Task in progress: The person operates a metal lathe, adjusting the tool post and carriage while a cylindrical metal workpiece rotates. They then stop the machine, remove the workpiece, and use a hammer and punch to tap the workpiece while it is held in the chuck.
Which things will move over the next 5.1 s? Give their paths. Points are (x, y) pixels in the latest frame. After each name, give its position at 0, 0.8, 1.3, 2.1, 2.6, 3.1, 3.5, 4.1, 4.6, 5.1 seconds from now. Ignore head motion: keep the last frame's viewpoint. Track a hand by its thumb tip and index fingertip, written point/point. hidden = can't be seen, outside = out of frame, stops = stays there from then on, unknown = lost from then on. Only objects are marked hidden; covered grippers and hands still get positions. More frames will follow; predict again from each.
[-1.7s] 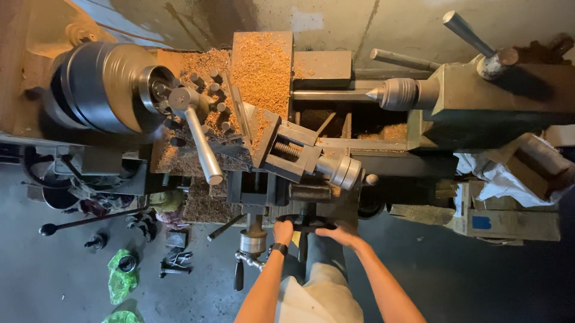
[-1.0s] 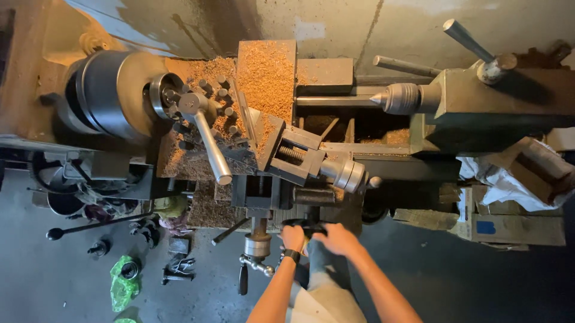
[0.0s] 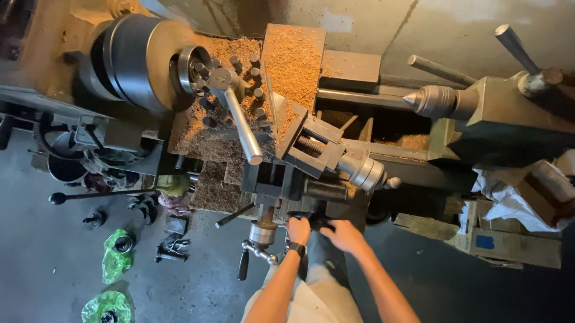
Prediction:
lathe carriage with tool post: (234, 95) (238, 96) (239, 96) (244, 96) (246, 97) (248, 97) (248, 95) (246, 95) (241, 98) (239, 102)
left hand: (303, 218)/(297, 220) (310, 219)/(294, 220) (296, 215)/(297, 218) (309, 217)/(297, 219) (298, 217)/(298, 220) (307, 218)/(292, 218) (282, 233)/(279, 227) (275, 242)/(247, 237) (273, 241)/(248, 238) (301, 243)/(296, 223)
right hand: (323, 231)/(331, 224) (314, 230)/(325, 225) (329, 232)/(336, 224) (314, 231)/(327, 230) (328, 230)/(335, 221) (320, 229)/(328, 227) (316, 228)/(332, 227) (334, 221)/(338, 225) (331, 224)/(333, 226) (334, 226)/(330, 226)

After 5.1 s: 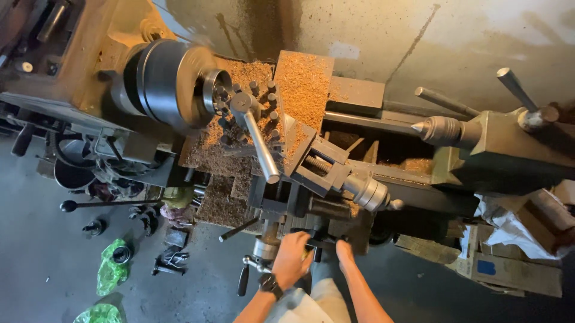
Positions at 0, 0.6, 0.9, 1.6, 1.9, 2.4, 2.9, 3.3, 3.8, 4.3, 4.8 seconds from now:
left hand: (310, 255)/(306, 235) (320, 248)/(309, 245) (325, 249)/(317, 244) (332, 252)/(325, 247) (324, 251)/(314, 245) (330, 251)/(313, 250) (334, 250)/(324, 246) (327, 252)/(315, 246) (326, 249)/(314, 245) (331, 249)/(326, 245) (327, 251)/(321, 246)

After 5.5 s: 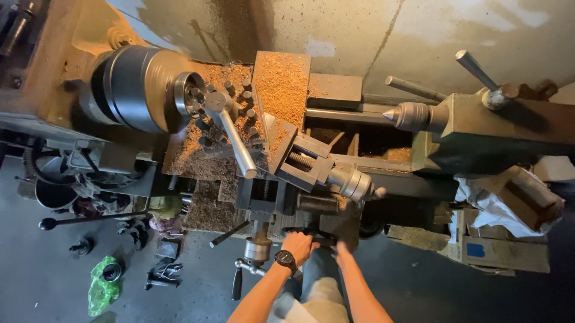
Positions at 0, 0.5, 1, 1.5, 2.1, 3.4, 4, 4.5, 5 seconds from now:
left hand: (319, 246)/(307, 244) (326, 245)/(317, 242) (313, 244)/(302, 242) (316, 243)/(304, 244) (322, 246)/(315, 241) (320, 245)/(304, 244) (325, 246)/(315, 242) (327, 249)/(319, 245) (328, 250)/(323, 246)

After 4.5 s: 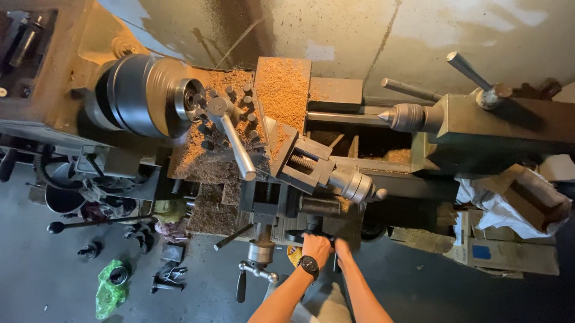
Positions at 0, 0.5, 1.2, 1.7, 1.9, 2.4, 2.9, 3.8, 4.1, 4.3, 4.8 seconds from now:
chrome cross-slide crank with black grip: (258, 271) (258, 271) (258, 271) (257, 271) (259, 272) (258, 270) (259, 268) (262, 266) (261, 267) (259, 266) (277, 270)
lathe carriage with tool post: (230, 120) (232, 122) (239, 117) (244, 120) (240, 120) (237, 120) (242, 122) (233, 120) (232, 120) (234, 122) (231, 135)
left hand: (330, 249)/(322, 245) (331, 250)/(326, 246) (323, 279)/(321, 267) (263, 272)/(251, 266) (269, 275)/(249, 265) (265, 273)/(246, 255) (266, 272)/(252, 257) (266, 273)/(243, 262) (264, 272)/(242, 265) (262, 271)/(246, 270) (290, 283)/(280, 266)
right hand: (336, 238)/(329, 239) (341, 236)/(338, 236) (339, 232)/(340, 229) (320, 244)/(330, 242) (316, 244)/(329, 243) (308, 242)/(324, 244) (344, 234)/(340, 231) (342, 238)/(343, 233) (340, 239)/(341, 237) (341, 236)/(340, 230) (319, 267)/(322, 270)

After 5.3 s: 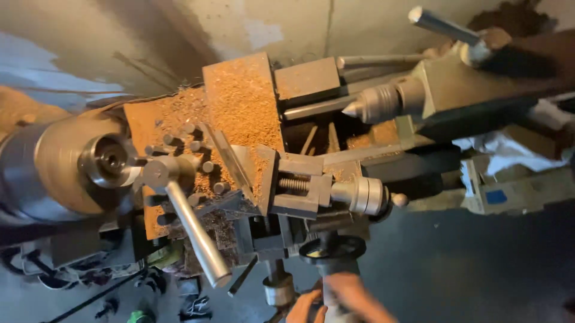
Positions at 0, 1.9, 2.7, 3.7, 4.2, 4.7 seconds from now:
black carriage handwheel: (332, 249) (336, 267) stops
lathe carriage with tool post: (181, 178) (227, 172) stops
round steel lathe chuck: (56, 170) (56, 170) (56, 170) (49, 175) (35, 176) (34, 177)
left hand: (323, 306)/(316, 291) (29, 278)/(10, 274) (2, 281)/outside (17, 125)/(38, 119) outside/(8, 134) outside/(7, 134)
right hand: (351, 271)/(348, 277) (225, 313)/(219, 305) (107, 315)/(112, 287) (191, 172)/(223, 134) (177, 196)/(189, 188) (191, 184)/(205, 183)

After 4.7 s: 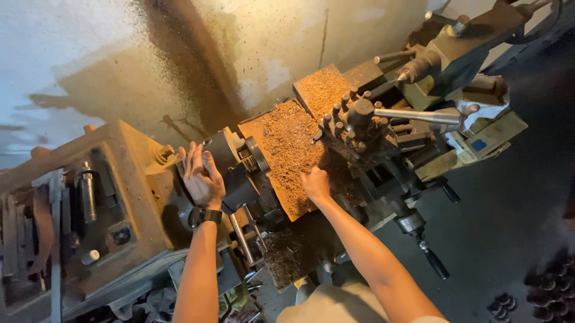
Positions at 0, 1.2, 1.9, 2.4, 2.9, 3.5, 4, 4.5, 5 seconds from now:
long thin metal shaving: (304, 172) (306, 89) (305, 86) (310, 69) (315, 52) hidden hidden hidden hidden
right hand: (302, 172)/(309, 170) (302, 85)/(301, 92) (310, 34)/(306, 37) (300, 14)/(298, 20) (330, 56)/(329, 58) (298, 71)/(283, 74) (284, 81)/(283, 81) outside (326, 61)/(329, 55)

